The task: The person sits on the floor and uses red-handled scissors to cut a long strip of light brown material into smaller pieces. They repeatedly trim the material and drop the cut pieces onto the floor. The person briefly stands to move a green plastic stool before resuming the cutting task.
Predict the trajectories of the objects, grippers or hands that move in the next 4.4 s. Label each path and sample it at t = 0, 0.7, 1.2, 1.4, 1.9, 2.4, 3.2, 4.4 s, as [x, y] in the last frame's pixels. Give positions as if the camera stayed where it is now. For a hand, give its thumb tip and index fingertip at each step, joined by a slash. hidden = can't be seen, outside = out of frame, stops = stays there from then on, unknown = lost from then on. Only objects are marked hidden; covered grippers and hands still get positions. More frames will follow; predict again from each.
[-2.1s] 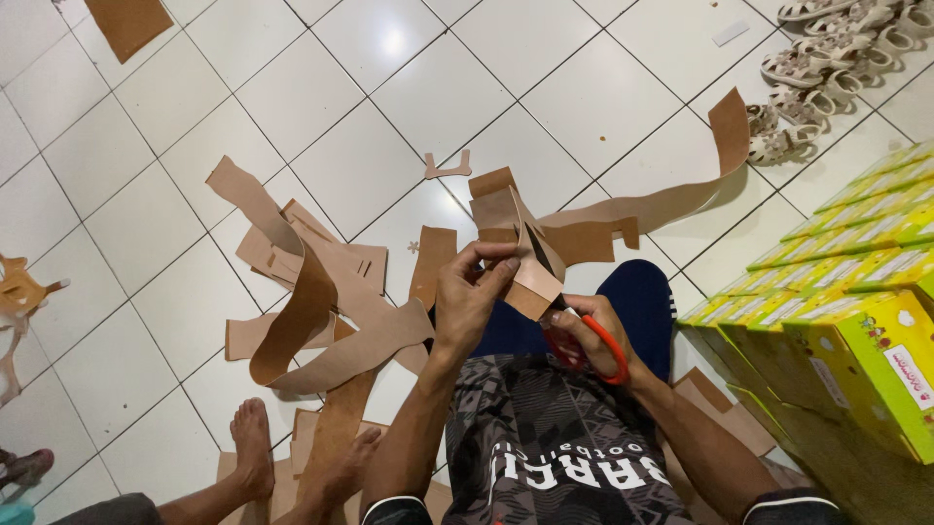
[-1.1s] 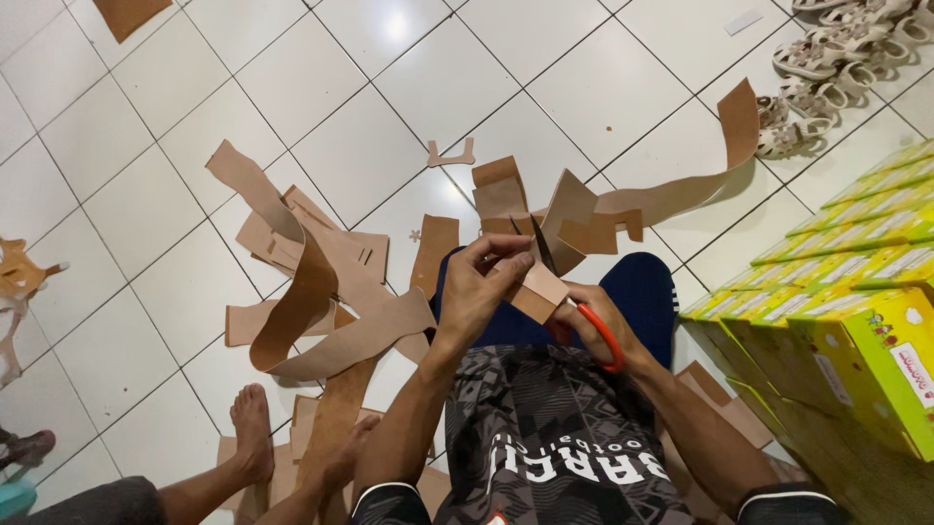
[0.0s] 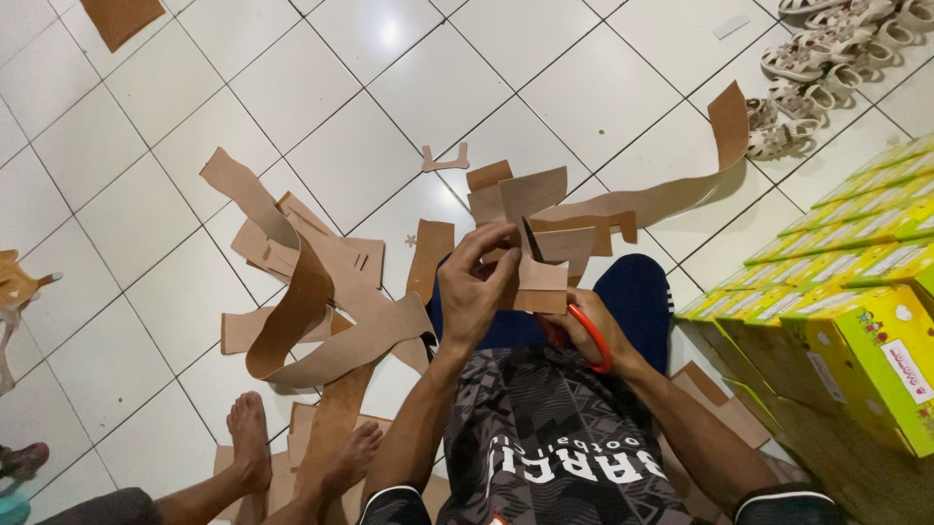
red-handled scissors: [562, 302] [564, 306] [564, 301] [566, 304] [563, 306] [561, 301] [559, 292] [583, 272]
small light brown cut-out piece: [536, 270] [547, 277] [547, 284] [556, 288] [563, 296] [570, 293] [583, 247] [520, 288]
left hand: [517, 253]/[512, 228] [532, 263]/[522, 234] [524, 251]/[515, 223] [529, 259]/[520, 232] [517, 239]/[517, 218] [519, 248]/[520, 231] [524, 255]/[518, 242] [525, 273]/[526, 257]
right hand: [545, 306]/[549, 324] [550, 304]/[540, 310] [562, 313]/[553, 302] [565, 304]/[553, 292] [560, 297]/[535, 287] [552, 292]/[524, 290] [548, 288]/[548, 314] [557, 280]/[552, 277]

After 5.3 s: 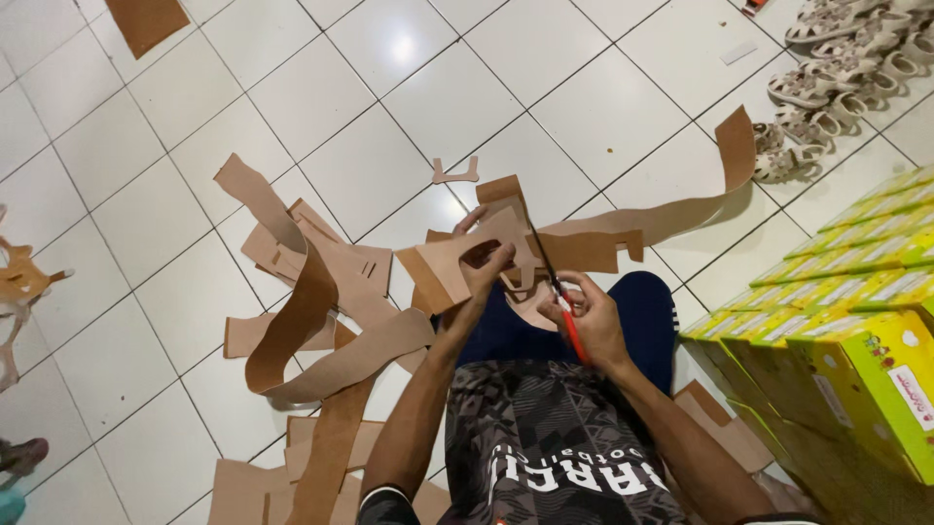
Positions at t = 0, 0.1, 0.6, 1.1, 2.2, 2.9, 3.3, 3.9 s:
small light brown cut-out piece: [470, 258] [457, 251] [453, 258] [457, 268] [487, 287] [475, 260] [474, 245] [491, 211]
left hand: [510, 250]/[486, 215] [499, 241]/[477, 204] [508, 249]/[488, 212] [506, 249]/[500, 229] [528, 266]/[518, 246] [528, 269]/[514, 237] [530, 266]/[521, 247] [521, 268]/[495, 223]
right hand: [542, 302]/[546, 280] [547, 308]/[540, 299] [538, 308]/[526, 299] [543, 315]/[540, 328] [546, 308]/[530, 309] [551, 302]/[543, 306] [543, 304]/[531, 296] [542, 310]/[535, 310]

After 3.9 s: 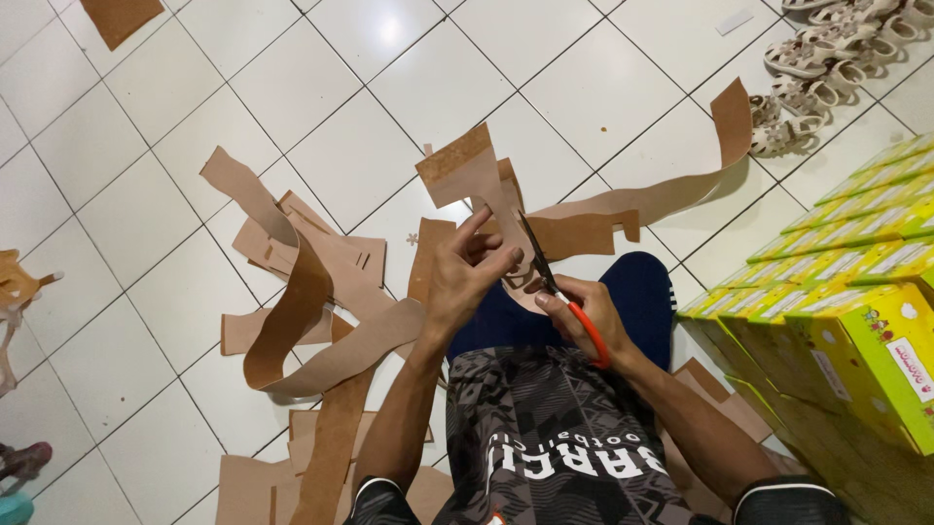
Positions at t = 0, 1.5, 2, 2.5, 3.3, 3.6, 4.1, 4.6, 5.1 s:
small light brown cut-out piece: [485, 197] [514, 220] [518, 244] [533, 262] [542, 275] [526, 262] [514, 239] [490, 248] [480, 249]
left hand: [517, 254]/[489, 209] [529, 252]/[513, 214] [519, 243]/[506, 212] [525, 250]/[479, 202] [537, 262]/[503, 224] [527, 258]/[495, 215] [537, 295]/[513, 243] [513, 253]/[479, 215] [504, 248]/[500, 221]
right hand: [540, 296]/[533, 296] [542, 294]/[546, 310] [543, 300]/[539, 315] [547, 290]/[535, 296] [549, 287]/[543, 292] [549, 293]/[539, 289] [543, 287]/[540, 302] [530, 275]/[517, 274] [535, 290]/[538, 306]

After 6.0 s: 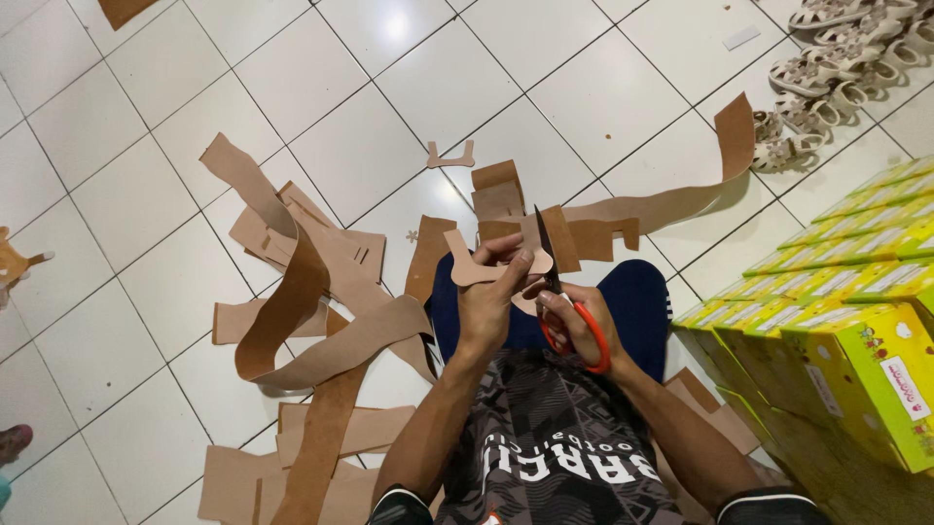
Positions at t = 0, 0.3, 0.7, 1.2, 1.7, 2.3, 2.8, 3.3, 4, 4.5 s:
red-handled scissors: [559, 298] [558, 298] [567, 299] [571, 310] [567, 375] [421, 493] outside outside outside outside
small light brown cut-out piece: [499, 267] [502, 264] [456, 186] [458, 165] stops
left hand: [524, 255]/[521, 241] [528, 252]/[527, 238] [471, 185]/[470, 184] [423, 333]/[424, 329] [522, 369]/[524, 346] outside/[370, 508] outside outside outside outside
right hand: [545, 292]/[528, 305] [546, 290]/[535, 313] [557, 293]/[546, 311] [552, 313]/[550, 322] [529, 382]/[531, 403] outside outside outside outside outside

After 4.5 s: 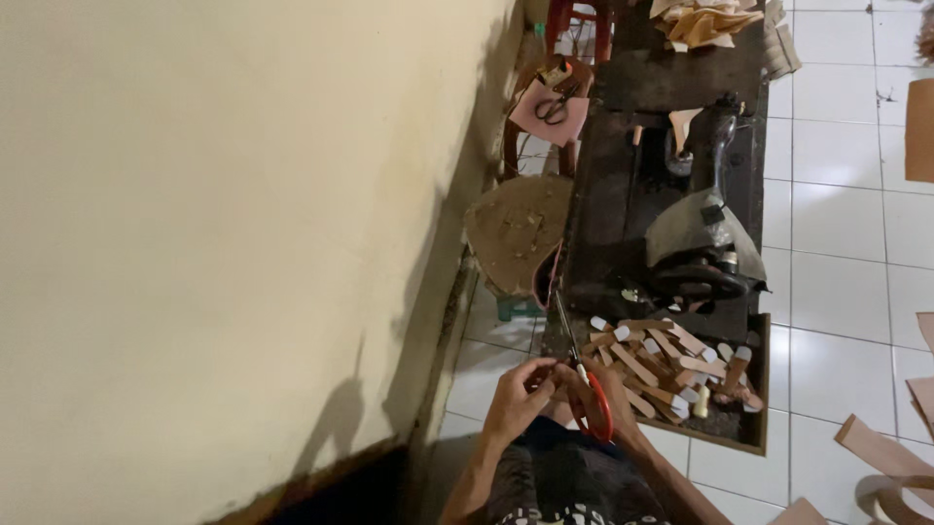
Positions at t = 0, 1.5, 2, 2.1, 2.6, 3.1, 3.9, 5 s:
red-handled scissors: [581, 373] [534, 251] [499, 238] [492, 225] [493, 185] [747, 362] outside outside
green plastic stool: [518, 303] [545, 259] [509, 258] [500, 245] [490, 175] [750, 65] outside outside
left hand: [555, 382]/[556, 365] [461, 279]/[464, 276] [445, 294]/[440, 286] [441, 275]/[427, 267] [437, 209]/[437, 193] [593, 323]/[566, 243] outside outside
right hand: [564, 370]/[560, 385] [521, 241]/[534, 234] [490, 236]/[504, 223] [480, 225]/[490, 218] [474, 184]/[498, 182] [698, 337]/[758, 342] outside outside

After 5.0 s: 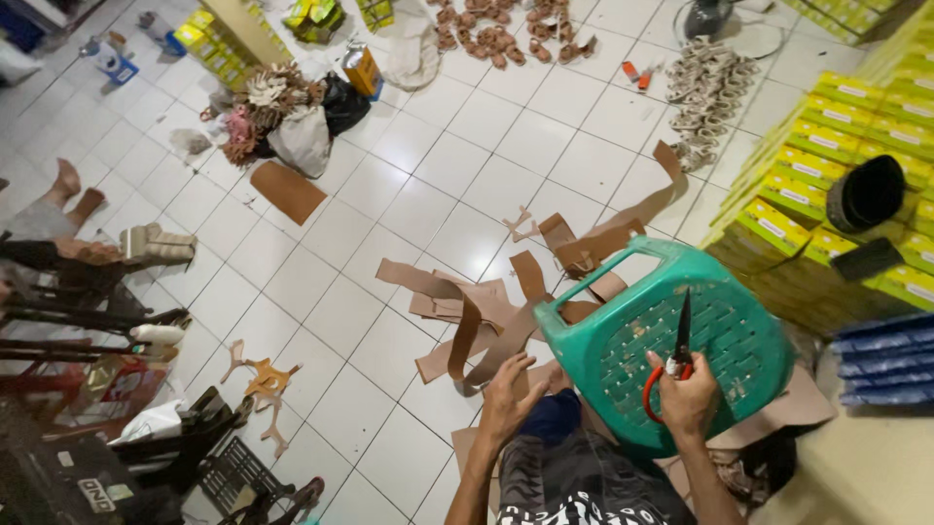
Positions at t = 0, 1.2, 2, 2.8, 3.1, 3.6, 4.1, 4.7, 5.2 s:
red-handled scissors: [676, 365] [659, 279] [673, 316] [644, 289] [632, 329] [589, 329] [573, 256] [574, 253] [603, 258]
green plastic stool: [671, 343] [655, 281] [662, 315] [634, 286] [636, 321] [633, 320] [588, 319] [603, 309] hidden
left hand: [545, 390]/[532, 363] [548, 450]/[530, 440] [552, 448]/[535, 433] [473, 408]/[461, 391] [493, 449]/[484, 438] [533, 359]/[528, 349] [604, 304]/[592, 301] [628, 300]/[624, 298] [606, 279]/[604, 277]
right hand: [651, 354]/[677, 366] [631, 272]/[653, 270] [647, 305]/[668, 304] [614, 277]/[636, 274] [611, 321]/[623, 314] [565, 325]/[575, 322] [552, 263]/[555, 258] [555, 260]/[557, 257] [582, 262]/[580, 256]

